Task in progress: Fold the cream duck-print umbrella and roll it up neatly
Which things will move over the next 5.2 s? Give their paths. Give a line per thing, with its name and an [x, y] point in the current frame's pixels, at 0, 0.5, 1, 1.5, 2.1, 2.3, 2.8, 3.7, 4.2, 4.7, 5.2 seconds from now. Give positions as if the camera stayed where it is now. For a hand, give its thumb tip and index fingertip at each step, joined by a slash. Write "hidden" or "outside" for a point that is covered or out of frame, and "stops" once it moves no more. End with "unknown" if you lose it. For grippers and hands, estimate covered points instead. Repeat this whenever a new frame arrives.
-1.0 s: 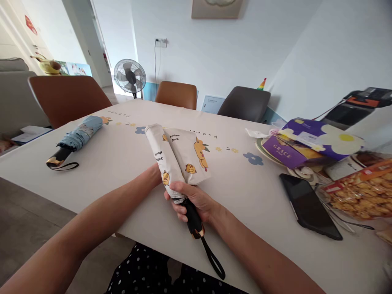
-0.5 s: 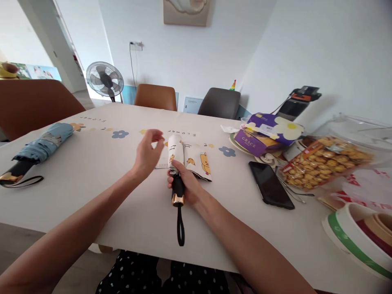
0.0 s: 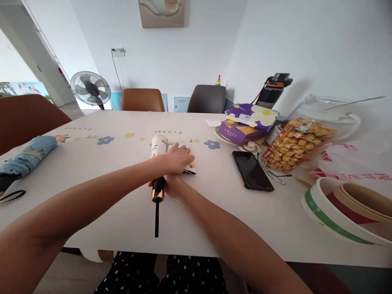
cream duck-print folding umbrella: [159, 159] [160, 158] [165, 159] [160, 159] [156, 160] [154, 161] [154, 162] [140, 167] [155, 164] [153, 162] [155, 164]
left hand: [180, 167]/[185, 166] [189, 157]/[188, 157] [167, 130]/[168, 134] [133, 148]/[130, 156] [134, 171]/[129, 176] [129, 161]/[132, 157] [155, 143]/[155, 146] [134, 138]/[144, 141] [141, 141]/[139, 137] [181, 164]/[185, 164] [153, 139]/[160, 136]
right hand: [154, 161]/[153, 163] [156, 156]/[155, 161] [152, 160]/[155, 165] [152, 157]/[155, 164] [150, 161]/[155, 168] [149, 164]/[152, 170] [146, 173]/[150, 176] [132, 176]/[132, 176] [146, 165]/[148, 168] [146, 168]/[149, 169] [144, 166]/[148, 170]

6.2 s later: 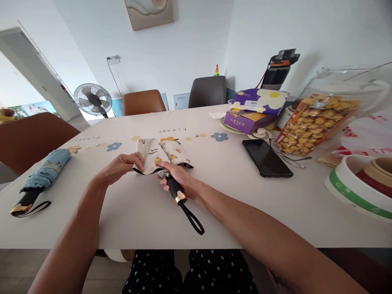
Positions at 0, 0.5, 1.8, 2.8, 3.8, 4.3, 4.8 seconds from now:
cream duck-print folding umbrella: [160, 163] [157, 167] [154, 163] [144, 169] [144, 174] [141, 165] [138, 156]
left hand: [140, 169]/[139, 169] [150, 149]/[155, 143] [153, 145]/[158, 143] [153, 152]/[133, 146] [152, 145]/[156, 160] unknown
right hand: [158, 162]/[161, 169] [152, 175]/[154, 172] [148, 177]/[150, 171] [127, 183]/[134, 161] [153, 137]/[155, 153] unknown

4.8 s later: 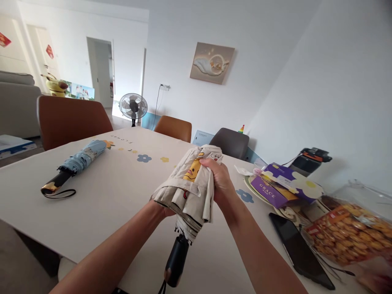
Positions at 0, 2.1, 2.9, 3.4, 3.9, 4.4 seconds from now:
cream duck-print folding umbrella: [190, 194] [214, 193] [203, 180] [208, 187] [205, 183] [206, 178]
left hand: [184, 171]/[196, 172] [217, 205]/[217, 211] unknown
right hand: [201, 160]/[196, 158] [229, 155]/[217, 165] [214, 157]/[207, 160] [226, 155]/[215, 164] [229, 158]/[212, 162] [217, 157]/[210, 164]

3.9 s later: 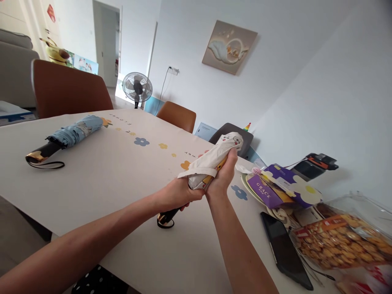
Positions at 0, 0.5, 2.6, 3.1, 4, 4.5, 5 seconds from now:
cream duck-print folding umbrella: [202, 173] [204, 168] [200, 178] [199, 176] [206, 173] [193, 177] [199, 195]
left hand: [203, 192]/[201, 187] [199, 193]/[192, 178] [208, 175]/[207, 185] [203, 186]/[198, 186] [208, 191]/[202, 193] [193, 194]/[189, 189] [207, 194]/[204, 206]
right hand: [233, 149]/[213, 152] [219, 147]/[211, 154] [221, 146]/[204, 155] [216, 145]/[202, 154] [235, 148]/[211, 151] [211, 161]/[197, 163] [207, 176]/[199, 177]

